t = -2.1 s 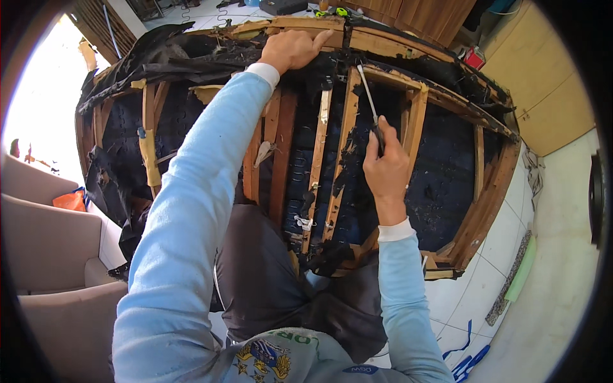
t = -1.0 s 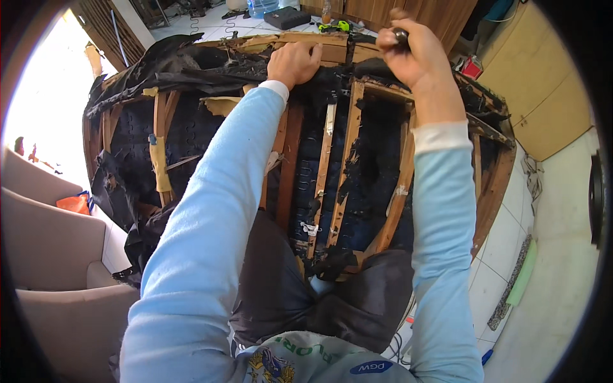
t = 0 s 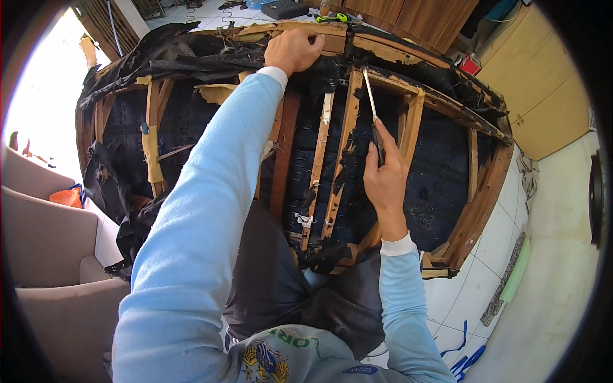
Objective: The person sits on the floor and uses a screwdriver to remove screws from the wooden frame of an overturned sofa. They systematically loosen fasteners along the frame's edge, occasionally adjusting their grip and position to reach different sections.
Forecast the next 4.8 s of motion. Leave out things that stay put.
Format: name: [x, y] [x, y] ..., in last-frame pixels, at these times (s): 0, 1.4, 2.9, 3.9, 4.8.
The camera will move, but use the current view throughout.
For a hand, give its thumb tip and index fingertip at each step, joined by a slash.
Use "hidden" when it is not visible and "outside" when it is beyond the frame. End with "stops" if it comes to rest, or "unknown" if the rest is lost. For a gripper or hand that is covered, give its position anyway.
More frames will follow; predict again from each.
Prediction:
long screwdriver with black handle: [374, 115] [376, 113] [411, 93] [412, 95] [360, 40]
right hand: [375, 145]/[380, 120] [382, 126]/[371, 123] [429, 110]/[422, 95] [424, 111]/[421, 95] [377, 41]/[365, 50]

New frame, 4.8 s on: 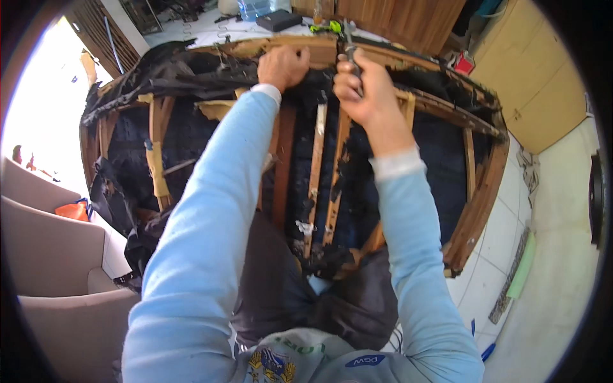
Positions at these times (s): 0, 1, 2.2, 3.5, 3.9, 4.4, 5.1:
long screwdriver with black handle: [351, 53] [377, 126] [408, 90] [401, 106] [398, 105] [399, 107] [402, 100]
right hand: [368, 53]/[357, 63] [379, 149]/[385, 131] [420, 100]/[425, 91] [413, 114]/[415, 118] [410, 113]/[412, 116] [411, 115]/[416, 120] [411, 108]/[419, 111]

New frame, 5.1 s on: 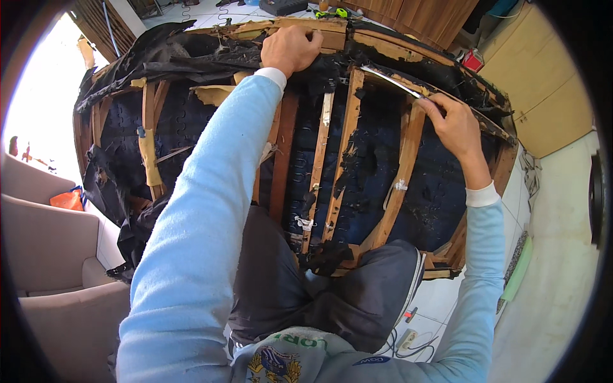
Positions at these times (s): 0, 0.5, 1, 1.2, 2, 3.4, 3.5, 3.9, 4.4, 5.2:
long screwdriver with black handle: [412, 92] [393, 117] [381, 114] [378, 117] [394, 117] [382, 108] [380, 113] [378, 114] [384, 114] [388, 110]
left hand: [320, 34]/[309, 35] [320, 33]/[310, 36] [319, 33]/[309, 35] [319, 33]/[309, 35] [334, 39]/[324, 32] [324, 20]/[314, 23] [324, 20]/[314, 21] [323, 18]/[311, 16] [326, 21]/[314, 23] [323, 22]/[314, 26]
right hand: [421, 101]/[429, 104] [407, 134]/[392, 125] [385, 140]/[392, 116] [382, 142]/[377, 124] [396, 140]/[410, 118] [384, 131]/[389, 111] [379, 133]/[384, 114] [380, 122]/[382, 109] [378, 121]/[386, 127] [385, 120]/[390, 123]

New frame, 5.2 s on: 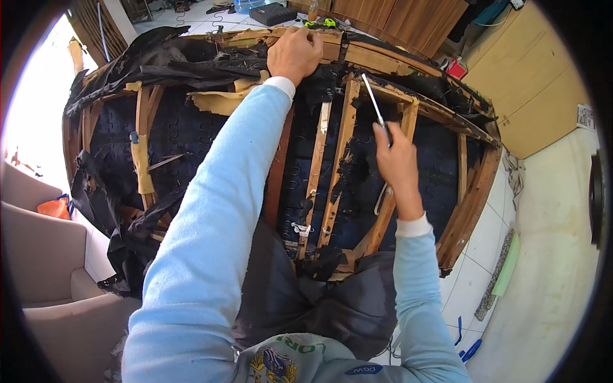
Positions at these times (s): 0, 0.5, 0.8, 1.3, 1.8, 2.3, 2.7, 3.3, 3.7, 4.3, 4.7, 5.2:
long screwdriver with black handle: [380, 119] [390, 106] [407, 49] [405, 55] [405, 136] [385, 126] [385, 118] [383, 121] [381, 120] [382, 121] [385, 120] [380, 119]
left hand: [320, 34]/[311, 37] [320, 35]/[312, 37] [320, 34]/[313, 37] [328, 42]/[318, 41] [357, 69]/[349, 64] [354, 54]/[342, 54] [352, 70]/[358, 66] [350, 73]/[360, 66] [350, 70]/[359, 62] [350, 74]/[358, 66] [348, 74]/[356, 63] [345, 72]/[356, 56]
right hand: [379, 128]/[382, 131] [395, 121]/[400, 111] outside/[409, 4] [409, 33]/[423, 43] [406, 161]/[408, 159] [388, 146]/[394, 134] [389, 141]/[395, 127] [385, 144]/[391, 130] [383, 143]/[389, 129] [383, 143]/[390, 129] [388, 136]/[394, 132] [396, 126]/[375, 135]

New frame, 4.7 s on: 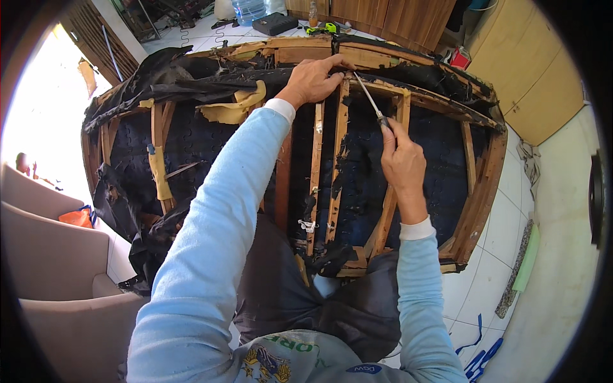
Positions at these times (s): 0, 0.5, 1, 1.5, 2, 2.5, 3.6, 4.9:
long screwdriver with black handle: [378, 114] [374, 114] [373, 119] [371, 117] [366, 119] [363, 121] [373, 114] [378, 118]
right hand: [383, 129]/[390, 124] [390, 119]/[371, 130] [380, 140]/[386, 126] [377, 141]/[383, 126] [370, 142]/[378, 127] [364, 143]/[372, 130] [378, 127]/[381, 129] [385, 129]/[387, 121]

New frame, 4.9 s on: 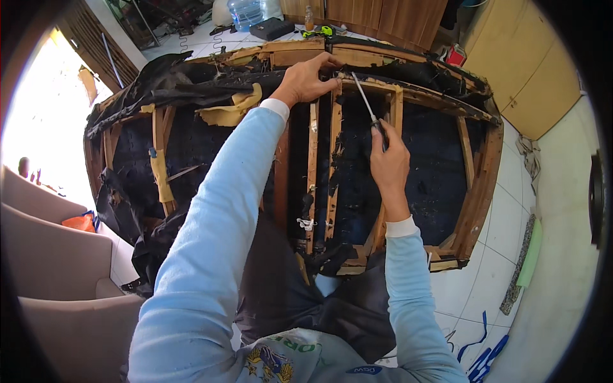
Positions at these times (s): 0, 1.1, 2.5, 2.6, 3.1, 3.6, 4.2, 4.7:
long screwdriver with black handle: [372, 116] [370, 109] [348, 116] [343, 115] [352, 115] [363, 109] [366, 111] [373, 113]
left hand: [340, 80]/[337, 60] [339, 84]/[342, 67] [331, 80]/[337, 66] [332, 80]/[337, 66] [351, 86]/[337, 69] [351, 81]/[339, 69] [366, 65]/[364, 67] [346, 76]/[331, 72]
right hand: [379, 127]/[381, 119] [377, 123]/[381, 110] [361, 120]/[339, 123] [354, 121]/[332, 120] [349, 120]/[341, 132] [368, 111]/[349, 122] [373, 119]/[352, 128] [376, 123]/[365, 130]

